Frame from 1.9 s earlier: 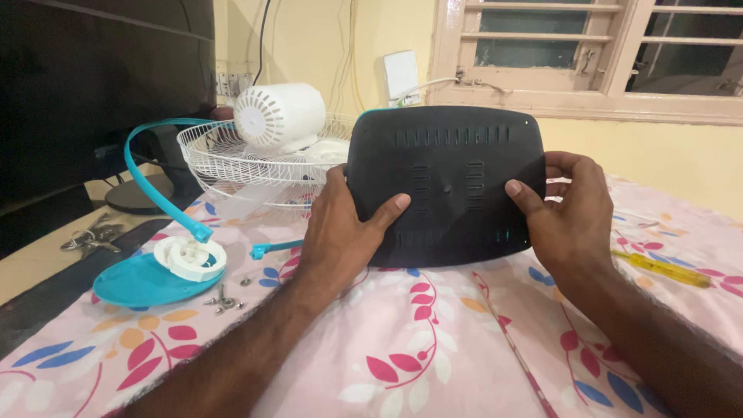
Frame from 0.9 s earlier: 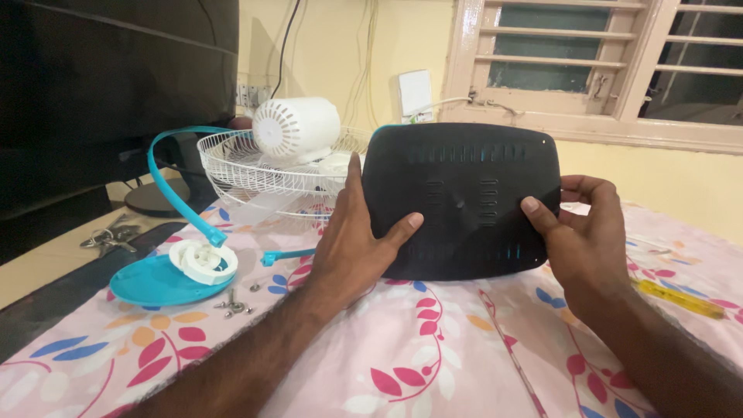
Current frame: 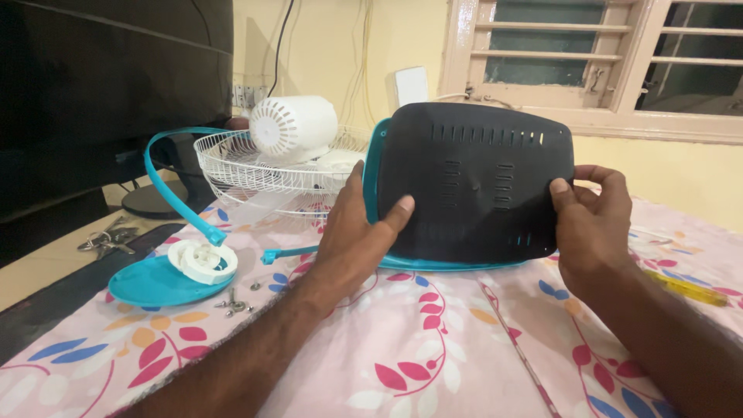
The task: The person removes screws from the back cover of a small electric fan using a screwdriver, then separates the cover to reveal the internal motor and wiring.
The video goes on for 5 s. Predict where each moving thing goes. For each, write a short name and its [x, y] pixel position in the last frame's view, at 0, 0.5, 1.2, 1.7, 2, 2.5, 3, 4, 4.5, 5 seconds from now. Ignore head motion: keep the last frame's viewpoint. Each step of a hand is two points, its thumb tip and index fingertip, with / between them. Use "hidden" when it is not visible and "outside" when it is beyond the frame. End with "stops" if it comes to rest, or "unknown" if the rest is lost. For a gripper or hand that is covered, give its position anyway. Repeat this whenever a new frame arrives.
black vented base cover: [476, 183] [466, 192] [458, 192] [455, 191] [455, 193] [452, 193] [451, 192] [448, 199] stops
left hand: [411, 199]/[365, 156] [412, 220]/[372, 158] [406, 220]/[371, 158] [403, 216]/[371, 162] [402, 216]/[372, 161] [401, 217]/[365, 162] [399, 216]/[365, 161] [392, 200]/[363, 165] [394, 196]/[359, 169] [391, 193]/[358, 175]
right hand: [557, 183]/[574, 171] [549, 182]/[565, 174] [538, 188]/[551, 188] [536, 184]/[552, 186] [535, 188]/[550, 188] [531, 189]/[547, 189] [528, 179]/[527, 162] [533, 184]/[542, 166] [539, 188]/[543, 156] [527, 212]/[522, 170]

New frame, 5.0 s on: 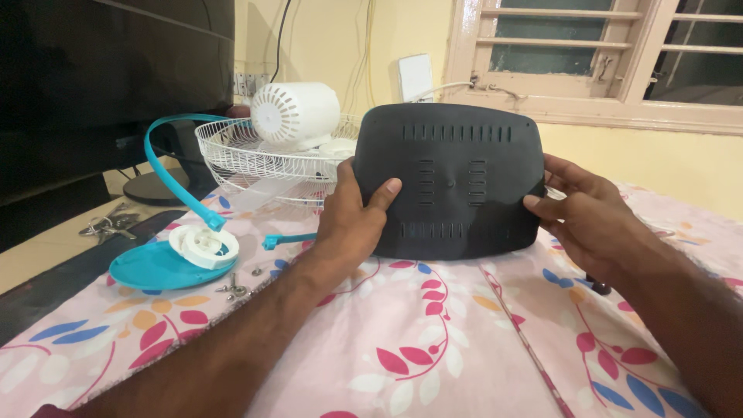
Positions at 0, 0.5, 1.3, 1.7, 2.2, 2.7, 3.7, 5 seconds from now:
black vented base cover: [449, 182] [441, 178] [444, 179] [446, 173] [448, 183] [447, 182] [443, 182] [450, 166]
left hand: [394, 182]/[361, 163] [389, 179]/[359, 163] [398, 184]/[367, 177] [395, 189]/[388, 184] [392, 196]/[376, 193] [394, 192]/[395, 190] [377, 178]/[383, 191] [379, 168]/[384, 198]
right hand: [533, 201]/[528, 159] [527, 198]/[528, 158] [515, 195]/[514, 166] [525, 193]/[525, 167] [562, 184]/[572, 141] [538, 162]/[518, 155] [499, 208]/[514, 151] [510, 189]/[533, 149]

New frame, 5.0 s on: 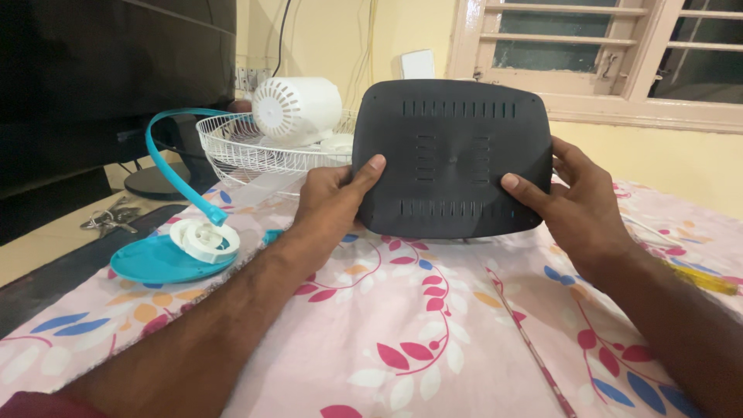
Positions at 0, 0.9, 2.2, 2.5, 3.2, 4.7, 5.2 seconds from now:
black vented base cover: [452, 159] [460, 175] stops
black rubber foot with screw: [594, 271] [594, 271] [425, 101] [396, 103] [391, 103] [385, 111] [388, 112]
left hand: [379, 160]/[385, 191] [394, 174]/[379, 195] [394, 168]/[380, 184] [394, 172]/[380, 186] stops
right hand: [512, 182]/[536, 141] [627, 234]/[619, 223] [429, 112]/[424, 106] [402, 107]/[400, 99] [398, 107]/[400, 96] [392, 110]/[383, 101] [395, 116]/[393, 85]

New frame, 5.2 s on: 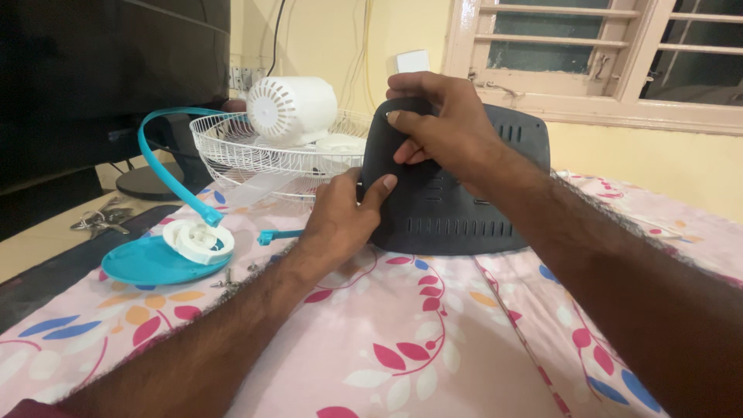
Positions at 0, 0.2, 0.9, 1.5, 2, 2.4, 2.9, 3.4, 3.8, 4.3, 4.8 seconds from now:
yellow screwdriver: [695, 277] [695, 277] [695, 277] [534, 102] [437, 113] [439, 113] [421, 104] [426, 102] [426, 108] stops
right hand: [395, 119]/[393, 89] [399, 124]/[400, 86] [665, 241]/[665, 240] [553, 130]/[561, 126] [436, 112]/[445, 106] [432, 113]/[442, 102] [424, 80]/[456, 126] [410, 97]/[455, 106] [413, 95]/[452, 84] [410, 102]/[440, 108] [409, 112]/[449, 97]

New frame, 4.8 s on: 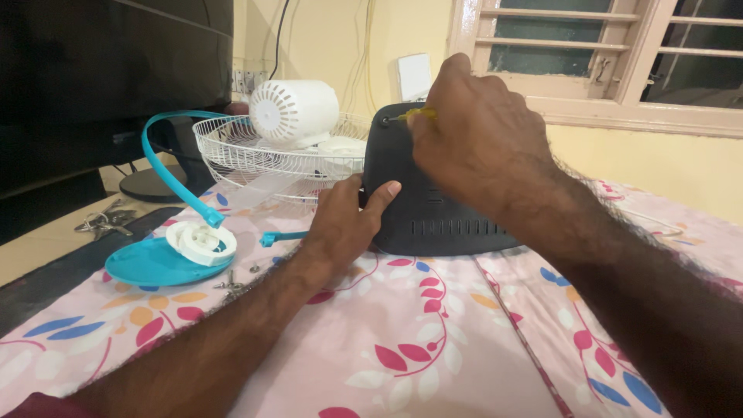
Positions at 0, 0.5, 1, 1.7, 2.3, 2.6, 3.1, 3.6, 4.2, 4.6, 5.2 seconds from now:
black vented base cover: [455, 180] [455, 181] [455, 183] [455, 181] [456, 179] [456, 179] [452, 181] [444, 177] [442, 168] [440, 165] [436, 161]
yellow screwdriver: [423, 113] [431, 120] [409, 118] hidden hidden hidden [496, 250] [517, 306] stops
black rubber foot with screw: [384, 121] [383, 120] [383, 123] [383, 122] [386, 120] [385, 120] [381, 121] [371, 116] [364, 113] [360, 111] [352, 112]
left hand: [395, 184]/[379, 196] [395, 185]/[378, 194] [395, 187]/[379, 197] [395, 185]/[378, 195] [397, 184]/[381, 195] [395, 184]/[380, 195] [385, 178]/[364, 193] [371, 170]/[359, 184] [413, 204]/[367, 177] [396, 193]/[382, 175] [406, 198]/[381, 175]
right hand: [409, 116]/[449, 101] [403, 118]/[451, 115] [406, 102]/[442, 120] [382, 107]/[435, 114] [402, 124]/[433, 122] [403, 112]/[434, 128] [486, 271]/[501, 271] [532, 221]/[536, 210] [566, 214]/[550, 197] [541, 198]/[530, 198] [543, 199]/[532, 196]

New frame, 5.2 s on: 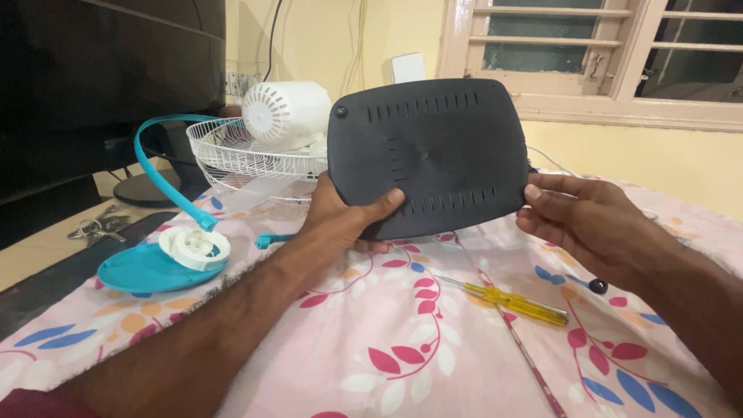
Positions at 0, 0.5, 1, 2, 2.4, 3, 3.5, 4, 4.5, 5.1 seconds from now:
black rubber foot with screw: [340, 111] [347, 112] [355, 112] stops
black rubber foot with screw: [615, 272] [615, 272] [616, 271] [523, 201] [516, 214] stops
left hand: [397, 195]/[372, 174] [406, 204]/[384, 183] stops
right hand: [534, 192]/[524, 190] [622, 233]/[609, 222] [621, 269]/[618, 269] [521, 220]/[532, 198] [531, 227]/[529, 215] [534, 219]/[533, 218] [535, 216]/[530, 222] [531, 218]/[532, 219] [518, 217]/[520, 202] [517, 215]/[524, 193]

